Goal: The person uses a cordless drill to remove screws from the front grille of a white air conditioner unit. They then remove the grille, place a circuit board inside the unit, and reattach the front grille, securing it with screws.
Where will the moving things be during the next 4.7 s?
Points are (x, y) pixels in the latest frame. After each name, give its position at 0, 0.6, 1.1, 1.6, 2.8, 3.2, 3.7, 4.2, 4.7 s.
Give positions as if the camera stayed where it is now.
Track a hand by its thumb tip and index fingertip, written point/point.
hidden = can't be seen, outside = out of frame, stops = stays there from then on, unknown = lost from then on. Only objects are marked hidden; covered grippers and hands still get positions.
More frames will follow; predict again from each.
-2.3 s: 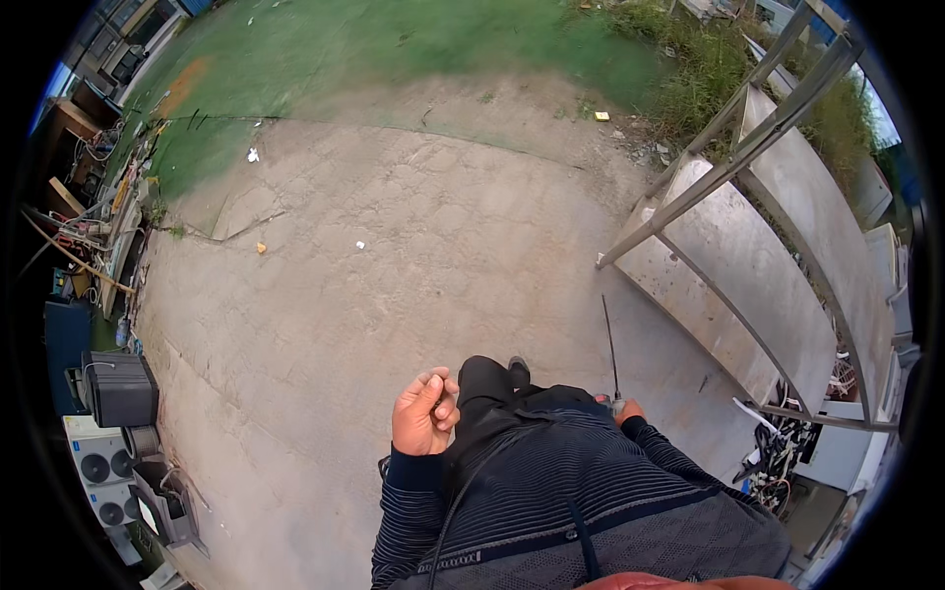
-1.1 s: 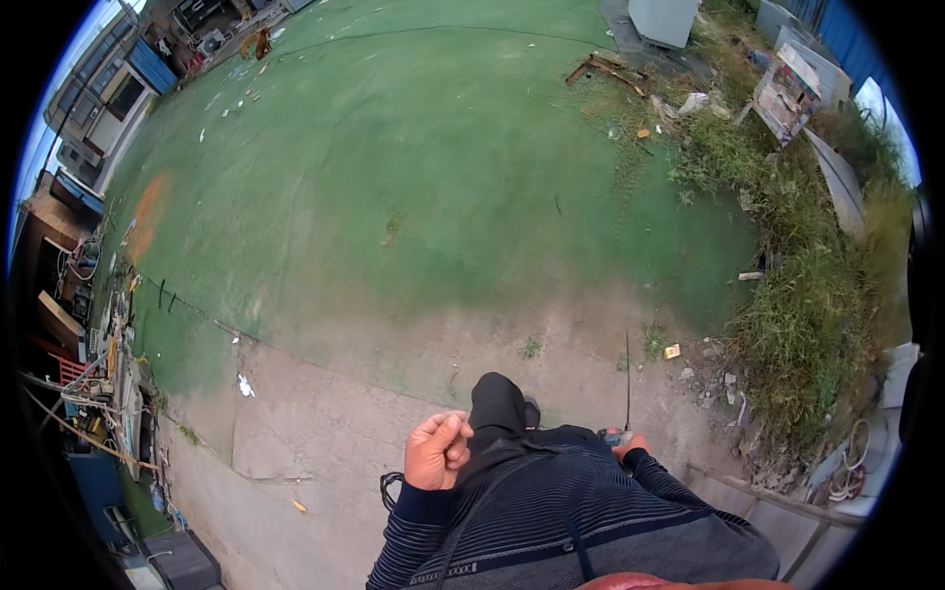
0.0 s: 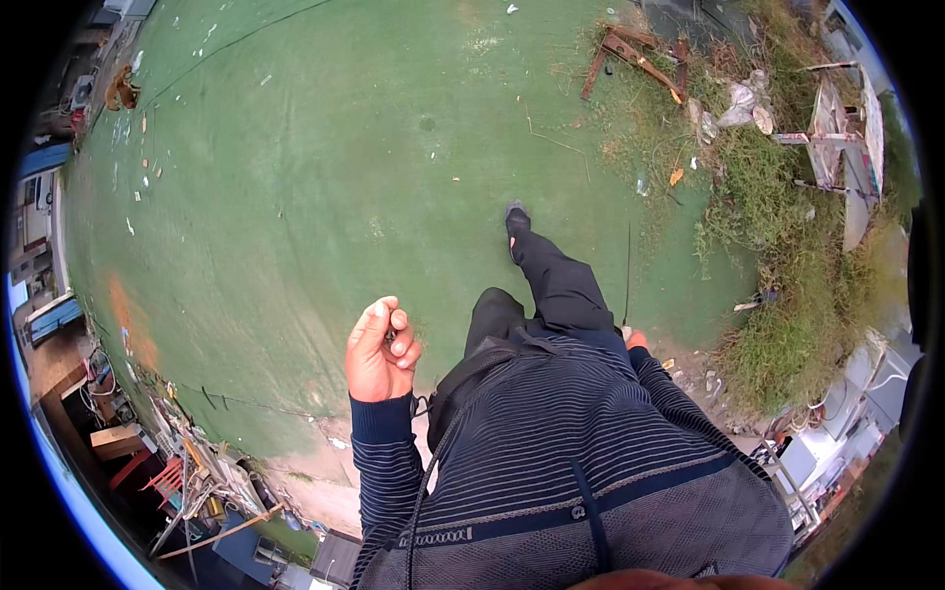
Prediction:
cordless drill with long bit: (625, 332) (597, 79) outside outside outside hidden hidden hidden hidden
handful of small screws: (391, 335) (302, 45) outside hidden hidden hidden hidden hidden hidden
left hand: (375, 308)/(389, 302) (297, 30)/(309, 27) outside unknown
right hand: (612, 339)/(628, 338) (595, 89)/(620, 79) (541, 30)/(564, 40) outside outside unknown

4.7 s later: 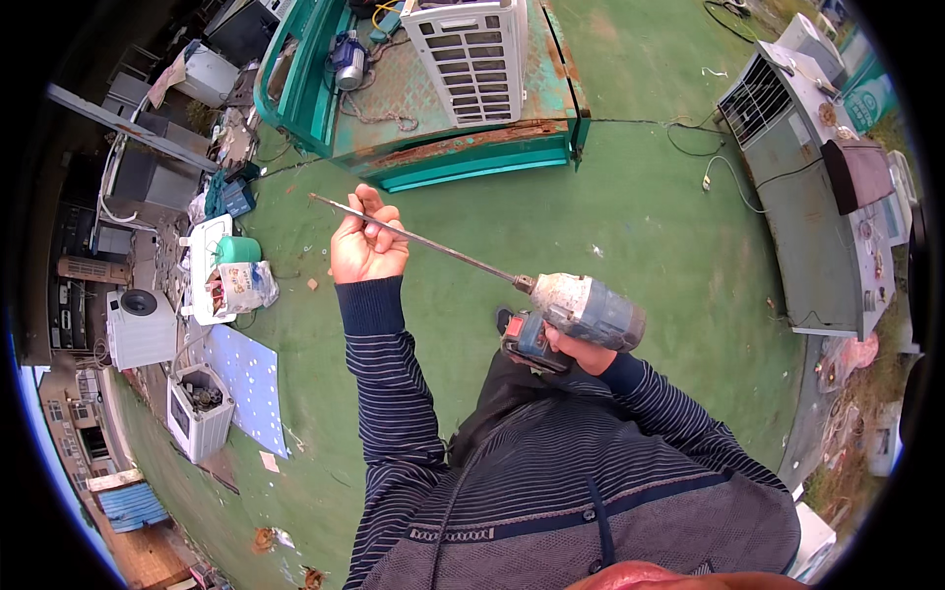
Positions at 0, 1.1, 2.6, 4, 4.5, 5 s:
cordless drill with long bit: (573, 316) (527, 282) (472, 236) (479, 242) (484, 245) (483, 252)
left hand: (347, 193)/(357, 191) (483, 112)/(490, 116) (487, 121)/(493, 128) (489, 126)/(495, 129) (495, 134)/(498, 136) (499, 141)/(503, 144)
right hand: (548, 337)/(543, 303) (509, 277)/(524, 268) (469, 228)/(464, 224) (475, 236)/(472, 232) (483, 242)/(481, 238) (485, 248)/(482, 245)

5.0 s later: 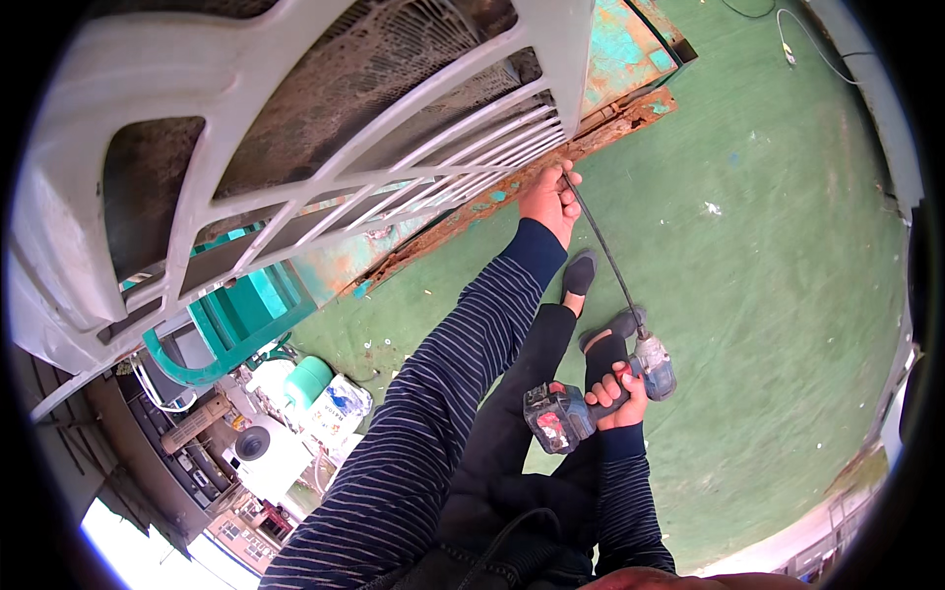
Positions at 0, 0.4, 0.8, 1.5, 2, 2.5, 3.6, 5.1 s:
cordless drill with long bit: (626, 383) (620, 384) (621, 382) (619, 384) (624, 393) (613, 376) (628, 400) (642, 415)
left hand: (557, 167)/(566, 167) (510, 194)/(517, 192) (504, 183)/(516, 181) (526, 145)/(546, 144) (556, 140)/(575, 142) (569, 137)/(586, 139) (569, 157)/(581, 163) (557, 193)/(570, 189)
right hand: (627, 376)/(619, 368) (615, 377)/(606, 370) (616, 374)/(607, 366) (620, 379)/(610, 367) (629, 386)/(622, 374) (621, 373)/(611, 366) (631, 399)/(625, 385) (639, 415)/(632, 398)

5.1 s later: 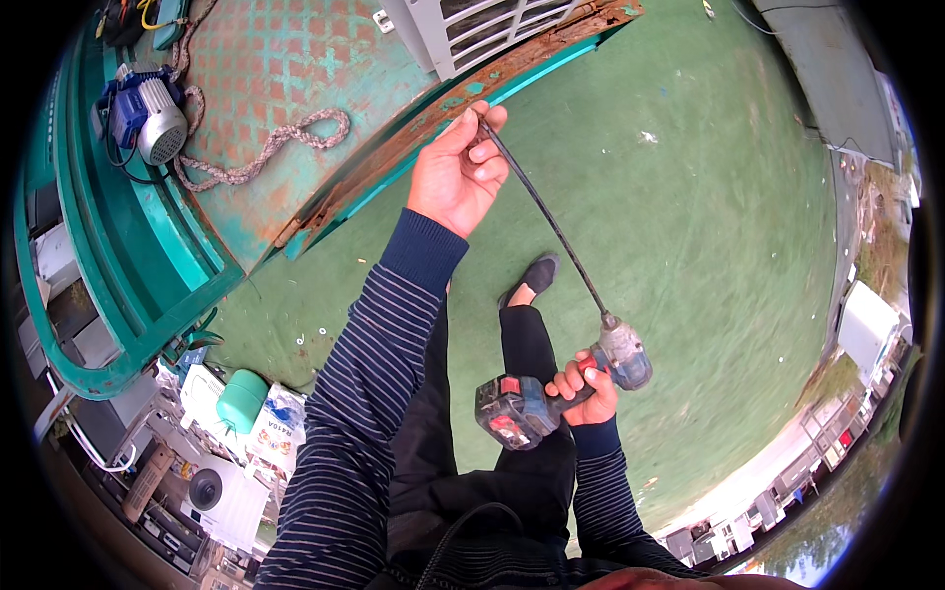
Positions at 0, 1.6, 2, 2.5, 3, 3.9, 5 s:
cordless drill with long bit: (598, 372) (559, 348) (548, 344) (520, 365) (500, 372) (481, 361) (583, 374)
left hand: (466, 112)/(480, 109) (464, 68)/(481, 69) (466, 67)/(483, 65) (472, 66)/(487, 66) (472, 67)/(487, 67) (472, 64)/(486, 66) (472, 72)/(482, 70)
right hand: (594, 372)/(582, 354) (562, 349)/(555, 332) (550, 343)/(541, 329) (512, 365)/(507, 345) (481, 374)/(485, 351) (469, 365)/(469, 349) (567, 378)/(570, 358)

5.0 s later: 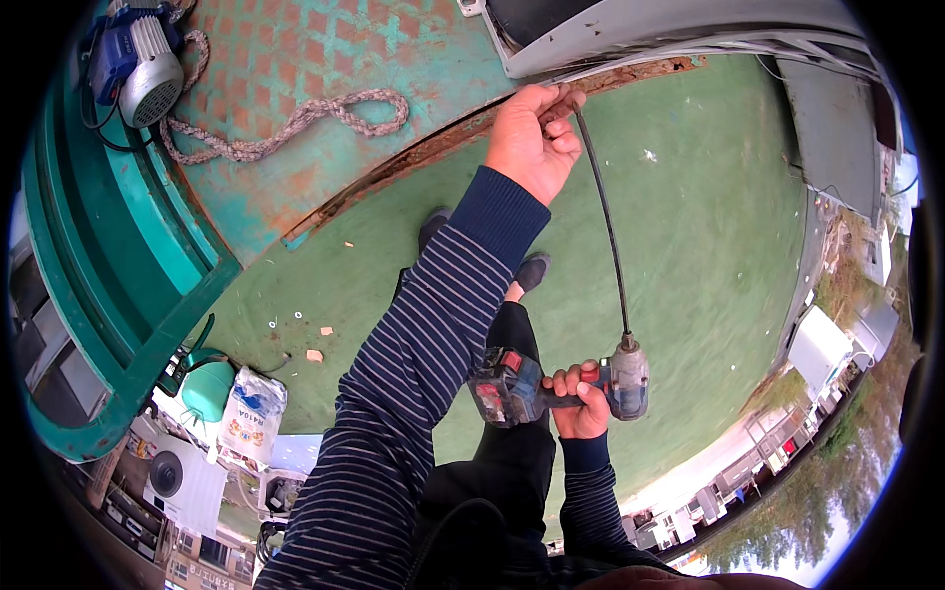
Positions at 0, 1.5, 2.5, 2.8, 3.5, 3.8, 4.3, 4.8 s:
cordless drill with long bit: (596, 383) (604, 422) (586, 421) (581, 419) (555, 392) (552, 382) (548, 373) (530, 363)
handful of small screws: (545, 130) (585, 191) (562, 194) (559, 190) (541, 152) (532, 132) (536, 126) (538, 124)
left hand: (551, 91)/(560, 91) (597, 193)/(609, 173) (576, 152)/(581, 171) (577, 143)/(582, 160) (559, 112)/(567, 126) (549, 91)/(562, 99) (549, 86)/(568, 93) (550, 83)/(568, 92)
right hand: (583, 387)/(585, 369) (594, 426)/(599, 409) (572, 427)/(573, 408) (566, 423)/(567, 407) (549, 393)/(546, 379) (546, 382)/(542, 368) (543, 373)/(540, 357) (515, 358)/(517, 342)

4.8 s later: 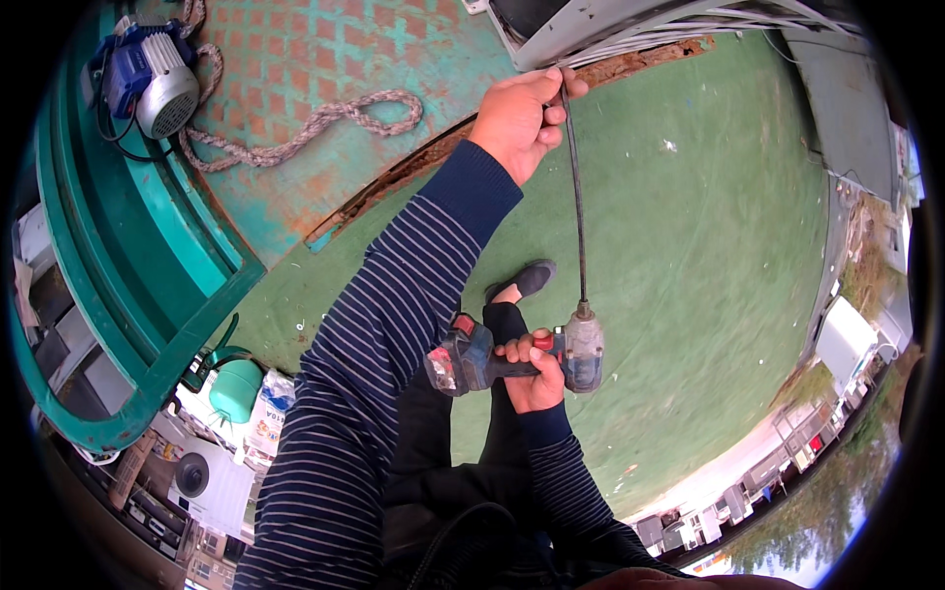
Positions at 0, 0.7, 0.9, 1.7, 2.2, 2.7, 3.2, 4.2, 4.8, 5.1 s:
cordless drill with long bit: (551, 355) (580, 344) (585, 340) (589, 323) (635, 422) (642, 436) (632, 441) (617, 436) (617, 429) (603, 410)
handful of small screws: (546, 115) (432, 233) (430, 266) (532, 273) (589, 228) (586, 235) (572, 240) (570, 205) (601, 138) (574, 79)
left hand: (555, 74)/(574, 82) (435, 215)/(451, 207) (432, 249)/(447, 236) (532, 227)/(549, 252) (586, 198)/(618, 186) (581, 212)/(617, 188) (586, 214)/(602, 193) (576, 156)/(597, 162) (627, 85)/(632, 94) (589, 22)/(611, 34)
right hand: (536, 351)/(538, 335) (571, 342)/(570, 333) (576, 337)/(573, 327) (567, 323)/(572, 302) (615, 427)/(623, 407) (619, 443)/(627, 422) (611, 447)/(618, 425) (595, 442)/(600, 419) (603, 433)/(596, 409) (591, 414)/(578, 390)

